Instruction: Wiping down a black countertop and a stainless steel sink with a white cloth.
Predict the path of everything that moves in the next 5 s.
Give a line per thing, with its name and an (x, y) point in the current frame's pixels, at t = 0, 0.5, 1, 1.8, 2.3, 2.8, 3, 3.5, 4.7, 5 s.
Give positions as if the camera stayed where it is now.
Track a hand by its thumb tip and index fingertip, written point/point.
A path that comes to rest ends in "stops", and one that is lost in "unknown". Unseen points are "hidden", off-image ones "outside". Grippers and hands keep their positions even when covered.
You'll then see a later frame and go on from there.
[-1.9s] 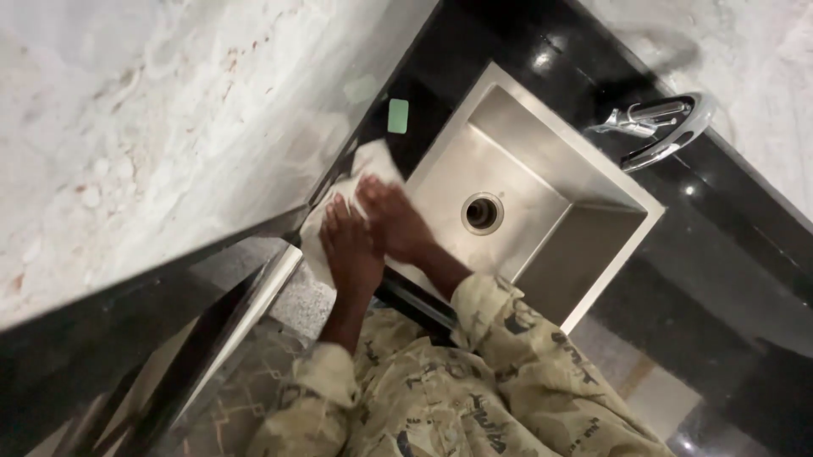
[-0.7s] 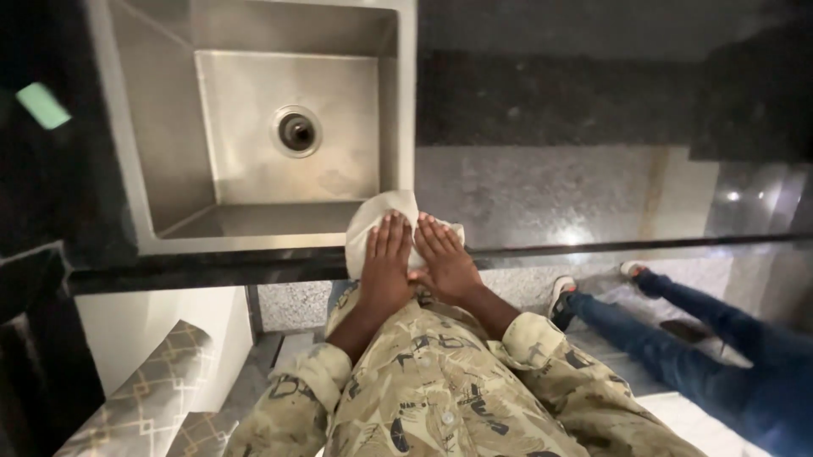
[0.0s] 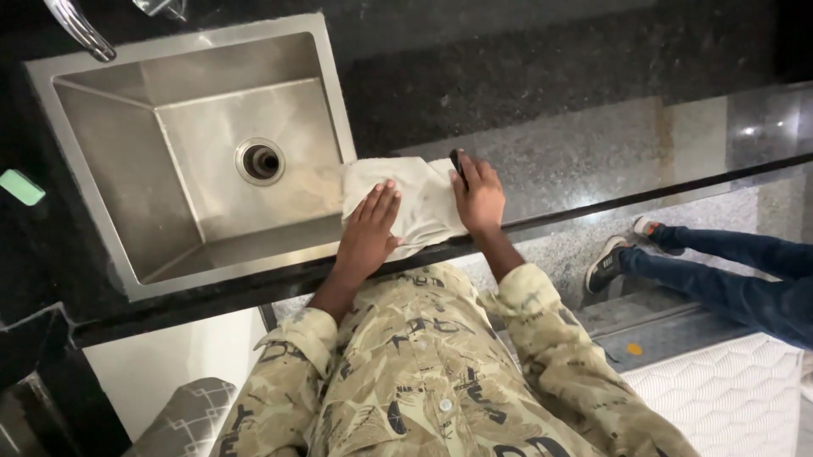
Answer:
white cloth: (406, 204) (419, 181) (446, 172) (449, 160) (454, 153) (442, 108) (452, 67) outside (443, 91) (462, 164)
left hand: (403, 240)/(398, 191) (407, 214)/(406, 159) (437, 207)/(428, 162) (441, 191)/(432, 147) (420, 130)/(407, 118) (451, 110)/(426, 71) (466, 67)/(440, 28) outside (444, 95)/(414, 57) (469, 170)/(438, 138)
right hand: (454, 177)/(461, 154) (486, 145)/(501, 131) (437, 169)/(465, 132) (445, 162)/(453, 118) (451, 150)/(465, 108) (447, 113)/(458, 68) (462, 73)/(474, 26) outside (440, 90)/(442, 36) (462, 166)/(462, 122)

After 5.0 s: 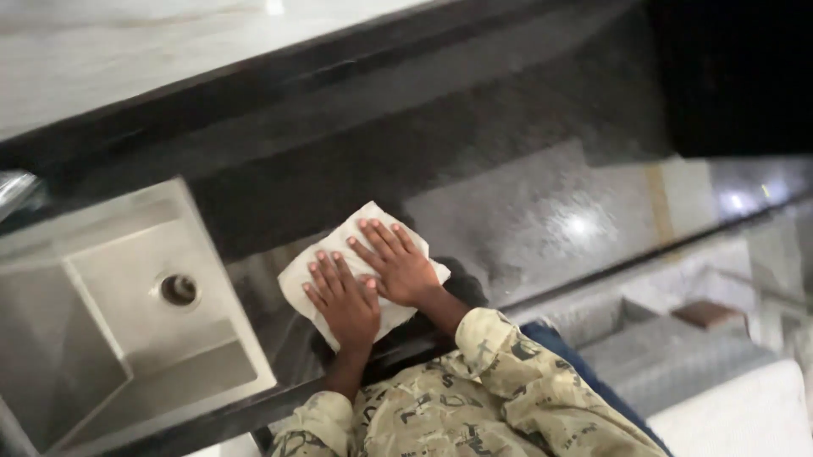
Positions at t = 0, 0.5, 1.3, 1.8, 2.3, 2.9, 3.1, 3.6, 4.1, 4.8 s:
white cloth: (361, 273) (409, 280) (414, 267) (418, 259) (427, 204) (356, 101) (352, 63) (350, 46) (364, 96) (358, 73)
left hand: (368, 278)/(334, 254) (422, 281)/(393, 250) (428, 270)/(402, 245) (431, 264)/(404, 230) (439, 214)/(411, 178) (368, 109)/(343, 72) (364, 68)/(336, 27) (363, 49)/(327, 2) (379, 104)/(350, 58) (372, 71)/(337, 29)
right hand: (362, 274)/(352, 236) (414, 281)/(414, 241) (415, 269)/(420, 237) (413, 264)/(412, 218) (422, 204)/(425, 157) (363, 97)/(363, 53) (359, 54)/(360, 10) (354, 35)/outside (373, 92)/(375, 48) (365, 62)/(365, 17)

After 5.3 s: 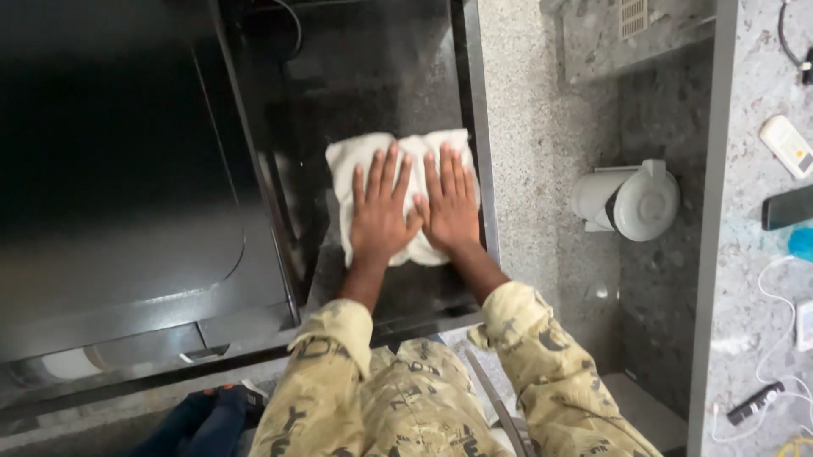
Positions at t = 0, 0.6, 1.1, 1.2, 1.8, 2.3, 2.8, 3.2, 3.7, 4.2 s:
white cloth: (403, 197) (404, 130) (398, 75) (403, 87) (415, 209) (425, 253) (433, 202) (430, 149) (427, 241) (424, 291)
left hand: (416, 202)/(405, 153) (416, 131)/(401, 92) (407, 67)/(384, 29) (415, 81)/(391, 38) (422, 217)/(410, 171) (428, 265)/(422, 221) (438, 208)/(426, 166) (437, 149)/(415, 107) (435, 245)/(425, 207) (434, 295)/(421, 260)
right hand: (416, 194)/(432, 152) (415, 127)/(427, 89) (407, 65)/(414, 27) (413, 77)/(421, 36) (419, 206)/(433, 165) (426, 247)/(441, 207) (435, 196)/(450, 158) (435, 143)/(445, 108) (432, 235)/(443, 197) (427, 277)/(440, 243)

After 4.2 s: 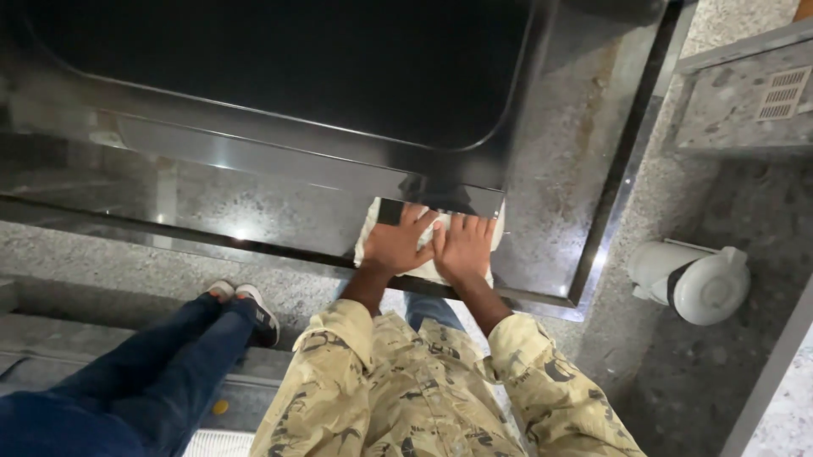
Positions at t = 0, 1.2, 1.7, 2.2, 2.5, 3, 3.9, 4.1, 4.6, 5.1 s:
white cloth: (429, 239) (424, 221) (405, 148) (419, 54) (428, 30) (413, 27) (377, 126) (382, 169) (450, 116) (479, 77)
left hand: (438, 244)/(436, 211) (429, 237)/(430, 190) (415, 151)/(416, 107) (429, 53)/(425, 6) (433, 28)/outside (419, 28)/outside (387, 134)/(377, 86) (391, 176)/(378, 132) (455, 120)/(445, 75) (488, 84)/(474, 41)
right hand: (437, 227)/(459, 202) (426, 231)/(444, 190) (414, 154)/(438, 117) (428, 56)/(452, 22) (431, 27)/outside (415, 26)/outside (380, 131)/(399, 94) (384, 174)/(402, 137) (450, 120)/(466, 87) (481, 81)/(499, 48)

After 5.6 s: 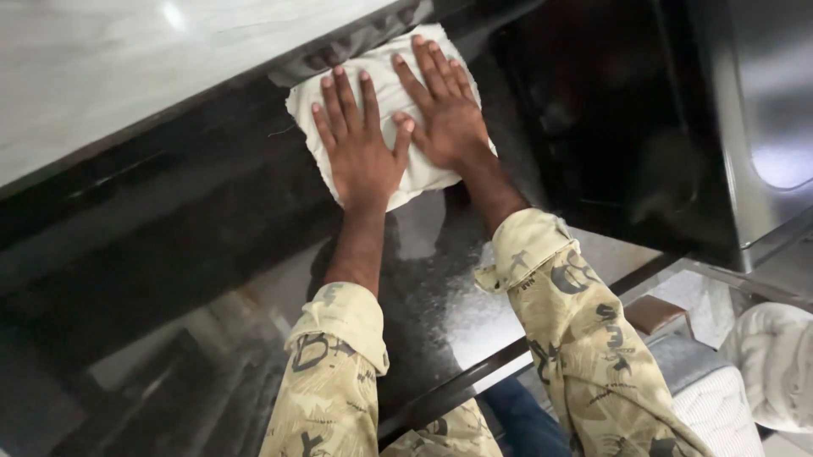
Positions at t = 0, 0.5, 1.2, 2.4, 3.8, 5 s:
white cloth: (389, 119) (461, 251) (348, 265) (327, 207) (325, 243) (274, 184)
left hand: (409, 117)/(361, 73) (478, 259)/(453, 207) (363, 270)/(320, 230) (329, 204)/(290, 163) (346, 251)/(281, 219) (310, 214)/(236, 163)
right hand: (396, 115)/(397, 57) (468, 248)/(481, 199) (352, 265)/(351, 209) (328, 199)/(338, 149) (321, 247)/(334, 205) (280, 174)/(275, 127)

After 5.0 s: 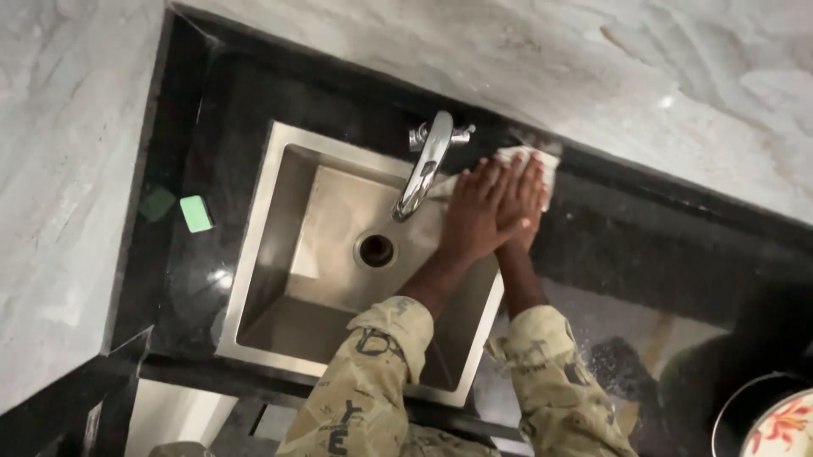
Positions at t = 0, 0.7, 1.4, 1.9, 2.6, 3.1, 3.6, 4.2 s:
white cloth: (502, 188) (490, 187) (405, 192) (330, 134) (264, 132) (255, 172) (225, 287) (182, 340)
left hand: (523, 218)/(504, 160) (492, 219)/(474, 175) (432, 214)/(389, 166) (353, 164)/(303, 123) (303, 172)/(234, 143) (297, 204)/(239, 185) (273, 311)/(217, 299) (220, 350)/(154, 350)
right hand: (497, 186)/(521, 156) (476, 184)/(523, 161) (400, 196)/(414, 169) (325, 147)/(327, 113) (243, 163)/(236, 135) (231, 195)/(224, 169) (210, 304)/(194, 281) (168, 361)/(146, 342)

